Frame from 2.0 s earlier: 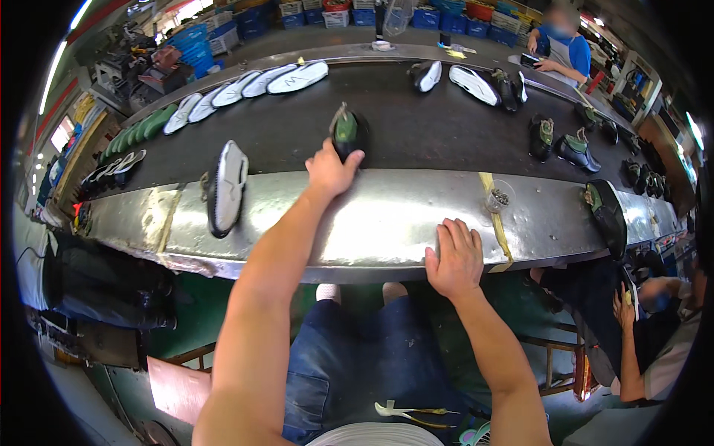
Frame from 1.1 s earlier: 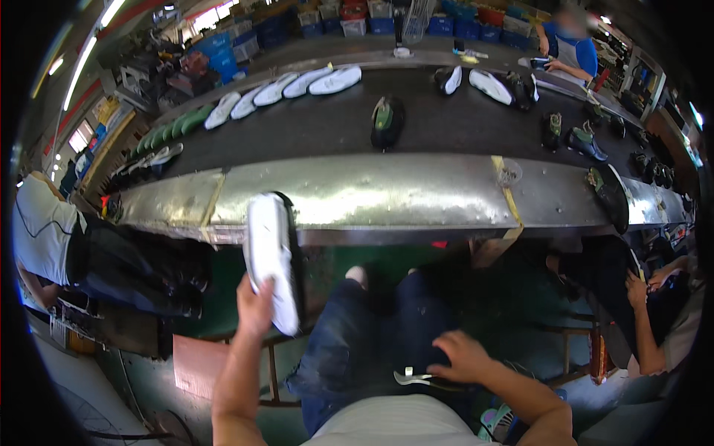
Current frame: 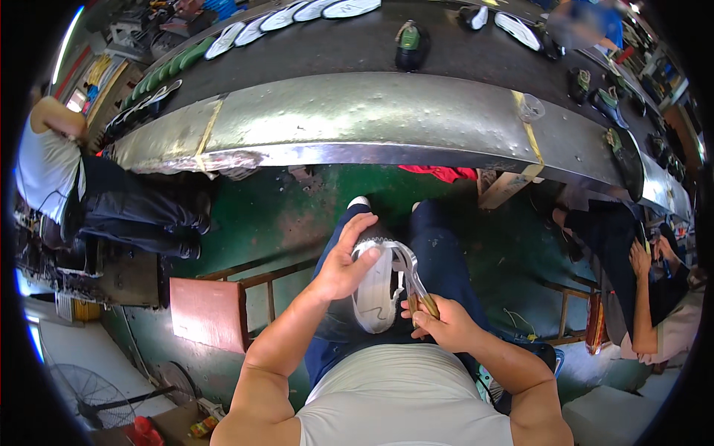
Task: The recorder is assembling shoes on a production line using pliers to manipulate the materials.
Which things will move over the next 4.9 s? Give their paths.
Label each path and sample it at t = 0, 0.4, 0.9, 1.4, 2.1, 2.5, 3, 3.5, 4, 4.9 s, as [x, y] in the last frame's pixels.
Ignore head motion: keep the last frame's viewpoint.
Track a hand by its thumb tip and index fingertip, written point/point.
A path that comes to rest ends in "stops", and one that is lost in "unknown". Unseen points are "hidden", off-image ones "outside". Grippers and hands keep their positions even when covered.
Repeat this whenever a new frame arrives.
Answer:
black shoe with white insole: [376, 285] [368, 290] [369, 288] [364, 291] [390, 309] [386, 298] [408, 284] [425, 285] stops
metal lasting pliers: [415, 284] [404, 282] [399, 275] [391, 268] [429, 256] [407, 224] [445, 268] [438, 299] [436, 280] [439, 283]
left hand: [376, 251]/[373, 219] [363, 259]/[361, 227] [362, 252]/[363, 226] [359, 255]/[355, 229] [384, 335]/[382, 287] [388, 309]/[369, 269] [385, 291]/[401, 266] [408, 304]/[405, 268] [400, 271]/[401, 260] [403, 293]/[394, 272]
right hand: [414, 314]/[406, 304] [407, 310]/[400, 310] [407, 292]/[395, 296] [399, 291]/[398, 284] [410, 295]/[404, 276] [399, 254]/[400, 250] [427, 296]/[433, 284] [450, 318]/[454, 307] [447, 303]/[452, 289] [441, 298]/[446, 295]

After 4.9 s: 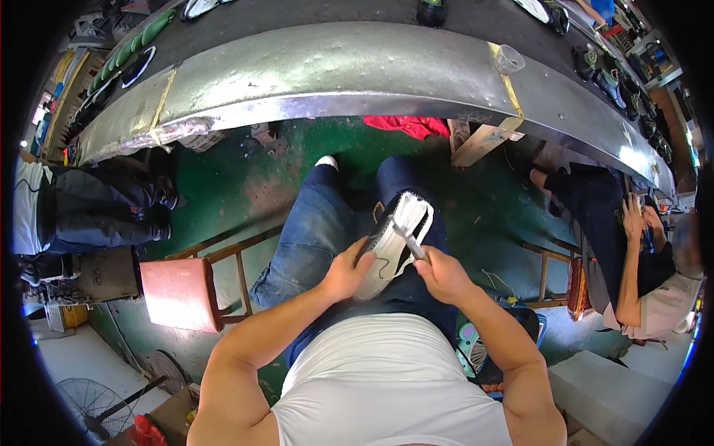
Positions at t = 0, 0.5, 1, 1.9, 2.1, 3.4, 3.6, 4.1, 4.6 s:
black shoe with white insole: [394, 244] [386, 231] [380, 240] [382, 240] [386, 243] [392, 246] [392, 244] [394, 245] [386, 239]
metal lasting pliers: [412, 244] [439, 246] [427, 249] [402, 247] [407, 253] [416, 282] [409, 284] [419, 262] [433, 262]
left hand: [373, 256]/[363, 233] [360, 267]/[359, 212] [378, 190]/[387, 203] [383, 219]/[379, 211] [388, 221]/[381, 212] [396, 241]/[384, 214] [395, 251]/[381, 217] [389, 271]/[367, 231] [383, 261]/[366, 223]
right hand: [415, 261]/[420, 258] [432, 269]/[428, 265] [435, 275]/[433, 262] [401, 266]/[403, 270] [407, 270]/[404, 276] [430, 297]/[433, 289] [430, 299]/[433, 291] [429, 289]/[434, 289] [436, 277]/[434, 285]

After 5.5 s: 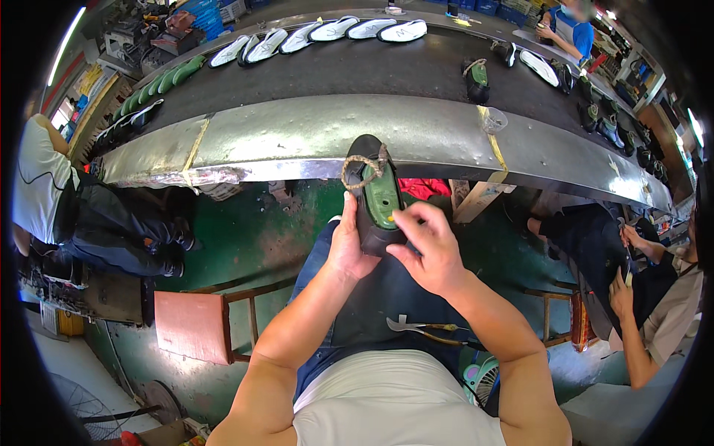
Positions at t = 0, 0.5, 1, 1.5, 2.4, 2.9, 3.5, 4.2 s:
black shoe with white insole: [374, 195] [375, 195] [388, 123] [422, 61] [447, 72] stops
metal lasting pliers: [424, 329] [424, 329] [424, 329] [424, 329] [424, 329] [424, 329] [424, 329] [419, 305]
black shoe, white insole marked S: [267, 46] [267, 46] [267, 46] [267, 46] [267, 46] [281, 53] [279, 135] [291, 164]
black shoe, white insole marked S: [249, 50] [249, 50] [249, 50] [249, 50] [249, 50] [257, 57] [243, 125] [248, 131]
left hand: [343, 193]/[386, 192] [349, 200]/[389, 194] [368, 101]/[398, 110] [425, 59]/[418, 61] [266, 55]/[250, 60] [270, 63]/[257, 70] [244, 162]/[233, 159] [307, 127]/[303, 113]
right hand: [393, 250]/[397, 220] [398, 237]/[403, 228] [447, 158]/[457, 143] [449, 160]/[457, 147] [458, 163]/[461, 155] [453, 167]/[458, 159] [422, 253]/[427, 237] [427, 330]/[425, 319]

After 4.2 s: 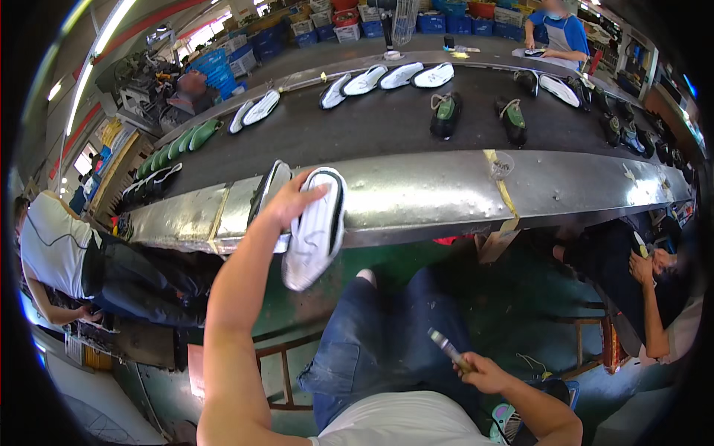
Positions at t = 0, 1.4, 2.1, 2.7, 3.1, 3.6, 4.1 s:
metal lasting pliers: [451, 351] [431, 335] [452, 316] [457, 321] [450, 360] [437, 354] [459, 331]
black shoe, white insole marked S: [315, 229] [406, 343] [421, 333] [423, 333] [432, 334] stops
left hand: [326, 193]/[321, 176] [401, 314]/[400, 293] [396, 303]/[402, 295] [401, 338]/[406, 333] [419, 366]/[403, 330] [403, 328]/[408, 327] [423, 340]/[428, 317]
right hand: [458, 376]/[456, 365] [444, 358]/[445, 346] [437, 341]/[440, 331] [444, 349]/[449, 335] [464, 372]/[463, 350] [453, 374]/[453, 354] [464, 351]/[464, 343]

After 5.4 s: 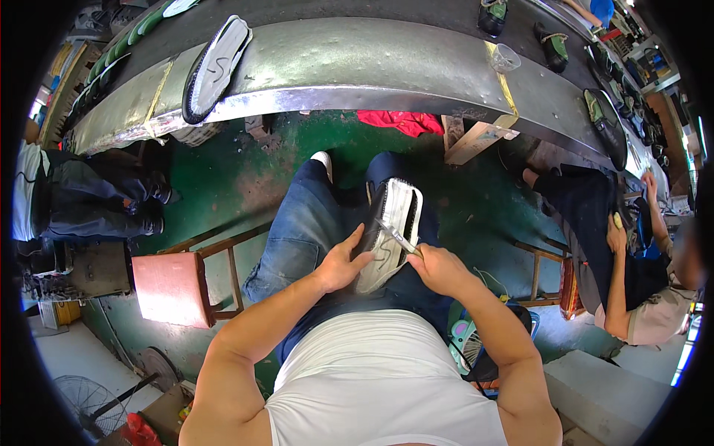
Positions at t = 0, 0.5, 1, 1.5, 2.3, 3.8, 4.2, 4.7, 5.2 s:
metal lasting pliers: [402, 241] [433, 250] [429, 249] [400, 239] [400, 237] [387, 265] [401, 289] [434, 213] [410, 240]
black shoe, white insole marked S: [387, 235] [387, 224] [368, 236] [379, 239] stops
left hand: [371, 253]/[359, 225] [361, 265]/[356, 213] [377, 175]/[376, 191] [361, 221]/[373, 212] [376, 223]/[377, 195] [378, 225]/[373, 207] [375, 253]/[361, 218] [372, 265]/[353, 224] [371, 268]/[351, 222]
right hand: [412, 252]/[418, 257] [428, 273]/[426, 271] [432, 278]/[430, 269] [417, 262]/[423, 252] [401, 257]/[394, 255] [406, 283]/[406, 266] [418, 301]/[420, 292] [426, 231]/[418, 242] [416, 247]/[409, 258]

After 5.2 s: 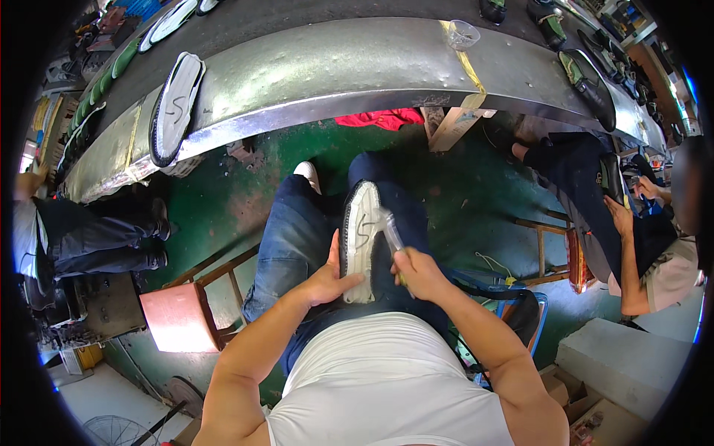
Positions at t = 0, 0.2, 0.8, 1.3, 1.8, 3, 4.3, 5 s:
metal lasting pliers: [394, 240] [411, 232] [406, 233] [405, 229] [406, 231] [357, 174] [334, 210] [414, 238]
black shoe, white insole marked S: [359, 241] [353, 237] outside outside outside outside outside hidden
black shoe, white insole marked S: [176, 108] [176, 108] [176, 108] [176, 108] [196, 126] [324, 247] [326, 248] [336, 238]
left hand: [359, 274]/[334, 231] [346, 265]/[329, 225] outside [216, 33]/[211, 24] [217, 76]/[221, 64] [316, 211]/[313, 186] [310, 214]/[306, 190] [324, 201]/[324, 189]
right hand: [400, 246]/[396, 258] [412, 243]/[401, 255] [415, 235]/[399, 249] [416, 236]/[399, 248] [416, 234]/[399, 248] [354, 204]/[356, 200] [347, 241]/[351, 231] [408, 249]/[395, 253]

